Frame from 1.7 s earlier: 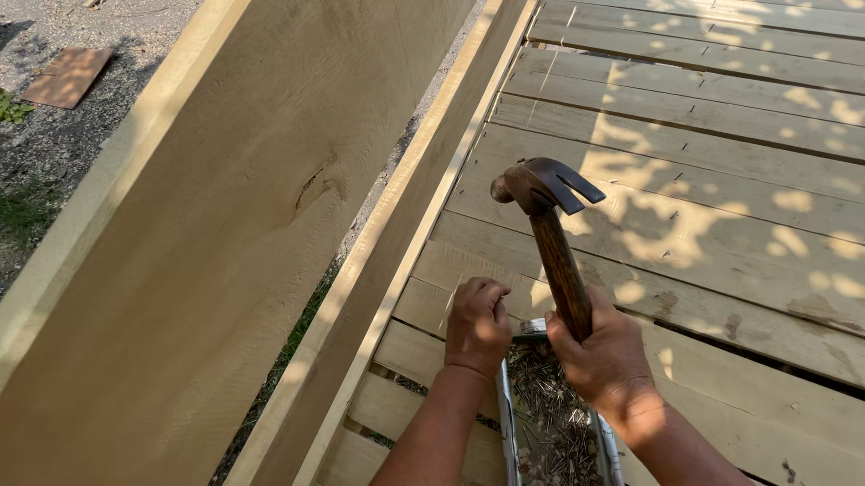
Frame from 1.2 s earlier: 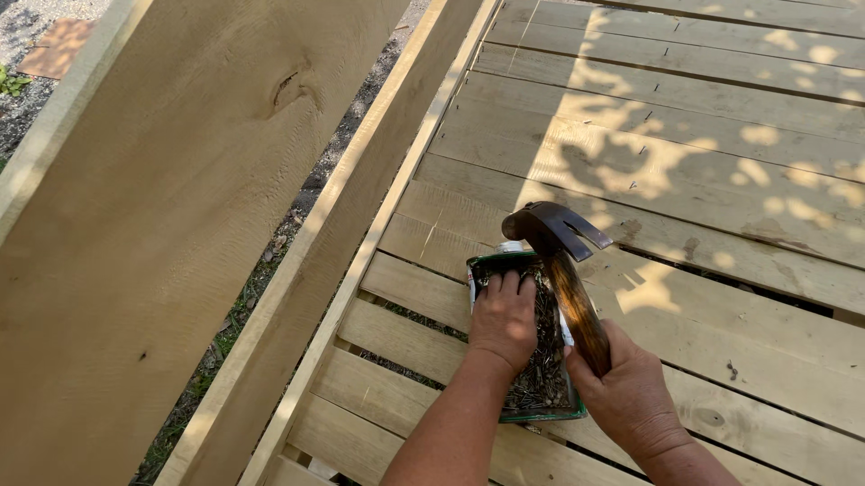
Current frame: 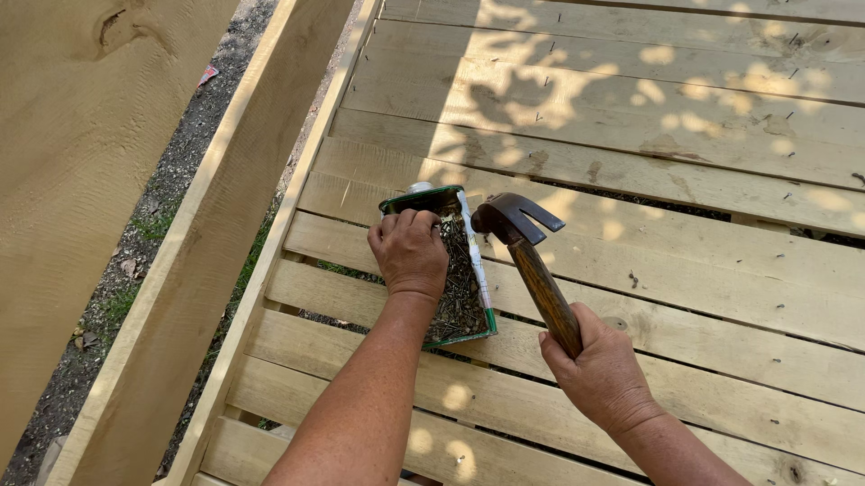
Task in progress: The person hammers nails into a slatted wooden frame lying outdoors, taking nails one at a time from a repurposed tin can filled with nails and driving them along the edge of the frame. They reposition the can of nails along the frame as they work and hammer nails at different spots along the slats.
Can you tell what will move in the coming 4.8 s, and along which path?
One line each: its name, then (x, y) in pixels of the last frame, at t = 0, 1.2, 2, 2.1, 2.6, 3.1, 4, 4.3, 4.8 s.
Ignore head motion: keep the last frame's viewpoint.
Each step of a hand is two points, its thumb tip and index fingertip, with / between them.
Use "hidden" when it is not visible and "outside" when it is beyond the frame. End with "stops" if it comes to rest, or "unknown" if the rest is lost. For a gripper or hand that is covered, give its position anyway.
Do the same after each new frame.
claw hammer with wooden handle: (531, 267) (417, 212) (412, 160) (412, 165) (421, 153) (413, 203) (418, 181) (421, 179) (415, 170)
cut-open green and white tin can of nails: (443, 267) (497, 235) stops
small steel nail: hidden (356, 196) (353, 189) (352, 188) (350, 185) (348, 175) (364, 148) stops
left hand: (435, 227)/(435, 223) (357, 196)/(359, 185) (344, 193)/(342, 193) (343, 192)/(341, 194) (352, 182)/(350, 181) (351, 174)/(351, 172) (362, 146)/(364, 145) stops
right hand: (540, 333)/(558, 343) (414, 276)/(433, 278) (397, 217)/(409, 229) (401, 221)/(413, 234) (395, 210)/(408, 221) (394, 254)/(406, 257) (405, 232)/(419, 234) (408, 233)/(423, 234) (401, 220)/(416, 227)

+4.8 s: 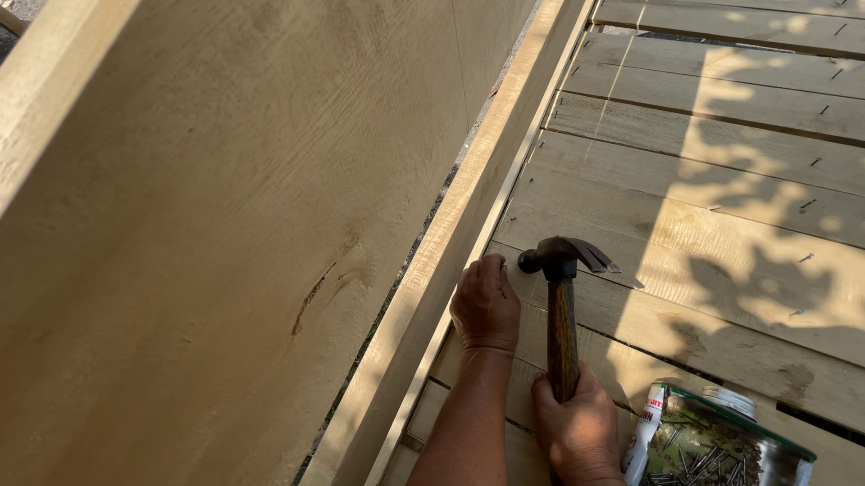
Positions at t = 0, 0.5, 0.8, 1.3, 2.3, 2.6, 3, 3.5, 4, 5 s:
claw hammer with wooden handle: (561, 308) (562, 304) (561, 302) (547, 299) (534, 281) (562, 283) (573, 296) (559, 313) (536, 300) (568, 301)
left hand: (500, 267)/(500, 263) (500, 263)/(498, 262) (499, 261)/(498, 263) (499, 261)/(498, 263) (500, 258)/(499, 262) (500, 258)/(498, 263) (499, 261)/(494, 262) (496, 259)/(492, 258) (492, 263)/(490, 264) (493, 284)/(496, 259)
right hand: (539, 376)/(553, 383) (539, 374)/(555, 377) (539, 373)/(555, 377) (534, 371)/(551, 378) (541, 352)/(563, 360) (544, 345)/(564, 361) (545, 366)/(558, 377) (537, 379)/(551, 381) (536, 369)/(553, 376) (546, 374)/(563, 388)

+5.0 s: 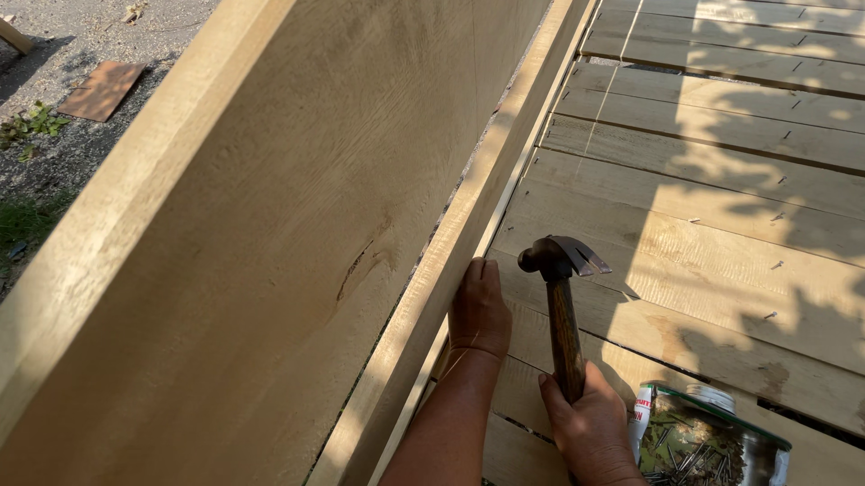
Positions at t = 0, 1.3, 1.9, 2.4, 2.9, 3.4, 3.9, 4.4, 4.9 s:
claw hammer with wooden handle: (561, 308) (585, 316) (565, 307) stops
left hand: (489, 293)/(493, 269) (525, 295)/(518, 263) (498, 273)/(486, 269) (505, 274)/(493, 271) (492, 279)/(498, 269) (494, 277)/(498, 276) (499, 269)/(502, 265) (491, 263)/(493, 258) (491, 266)/(493, 263)
right hand: (541, 378)/(557, 392) (553, 369)/(562, 385) (543, 365)/(555, 377) (546, 368)/(552, 375) (544, 362)/(552, 372) (541, 370)/(548, 378) stops

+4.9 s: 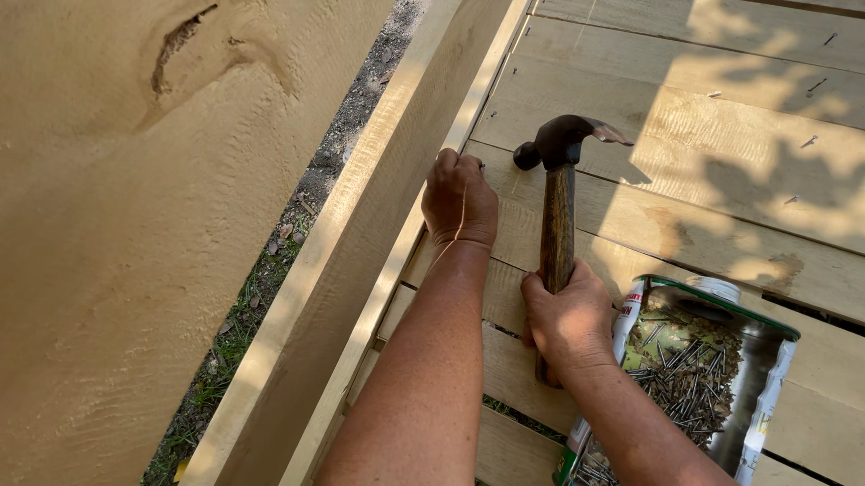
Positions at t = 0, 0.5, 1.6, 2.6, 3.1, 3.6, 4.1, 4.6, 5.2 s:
claw hammer with wooden handle: (558, 209) (556, 209) (527, 196) (518, 204) (522, 196) (548, 185) (560, 164) (553, 170) (570, 212)
left hand: (474, 168)/(477, 166) (479, 168)/(477, 170) (479, 165)/(476, 169) (479, 165)/(477, 175) (477, 170)/(476, 176) (501, 223)/(482, 179) (520, 245)/(494, 193) (518, 252)/(493, 195) (487, 232)/(490, 196)
right hand: (529, 275)/(539, 285) (527, 276)/(537, 284) (515, 273)/(532, 281) (504, 274)/(523, 286) (516, 273)/(533, 284) (528, 262)/(547, 275) (533, 248)/(551, 261) (529, 256)/(548, 261) (543, 281)/(558, 288)

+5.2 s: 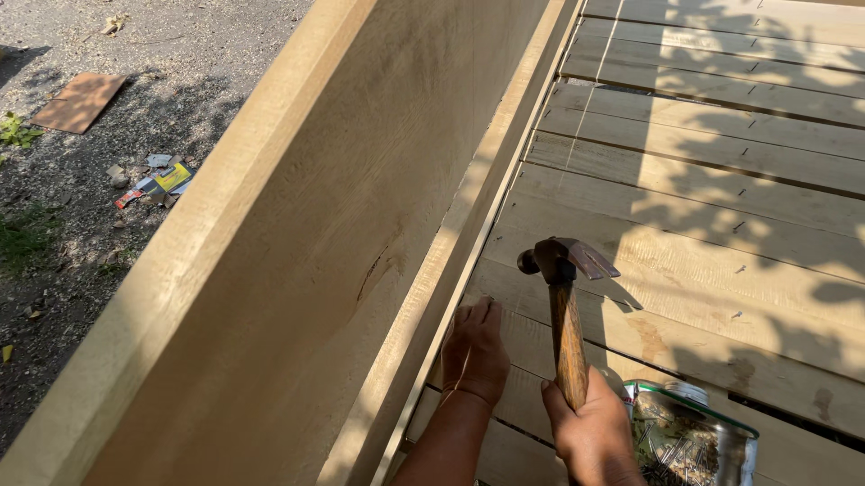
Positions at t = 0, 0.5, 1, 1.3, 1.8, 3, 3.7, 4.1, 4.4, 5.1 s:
claw hammer with wooden handle: (564, 317) (557, 335) (564, 337) (562, 337) (562, 337) (503, 464) outside outside outside outside
left hand: (492, 331)/(493, 299) (486, 299)/(484, 305) (506, 301)/(498, 297) (512, 292)/(496, 281) (495, 284)/(496, 280) outside outside outside outside outside
right hand: (545, 379)/(559, 385) (538, 394)/(551, 398) (537, 391)/(541, 398) (536, 391)/(543, 399) (533, 390)/(538, 398) outside outside outside outside outside

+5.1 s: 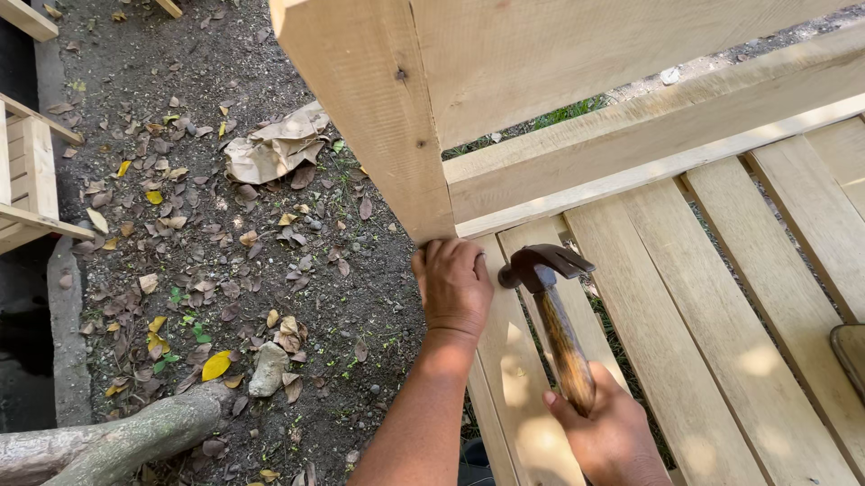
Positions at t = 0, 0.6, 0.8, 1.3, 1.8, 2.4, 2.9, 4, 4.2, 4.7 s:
claw hammer with wooden handle: (556, 324) (560, 322) (558, 321) (540, 303) (525, 293) (547, 303) (530, 296) (513, 296) (519, 298) (521, 301)
left hand: (482, 257)/(480, 256) (478, 252)/(480, 256) (479, 252)/(481, 256) (475, 252)/(481, 257) (475, 253)/(483, 253) (493, 320)/(486, 284) (502, 328)/(488, 291) (494, 316)/(492, 290) (494, 317)/(490, 289) (502, 321)/(492, 292)
right hand: (547, 396)/(564, 376) (552, 398)/(566, 375) (549, 401)/(562, 376) (527, 372)/(553, 367) (522, 358)/(550, 352) (534, 367)/(562, 358) (523, 360)/(549, 345) (524, 360)/(544, 353) stops

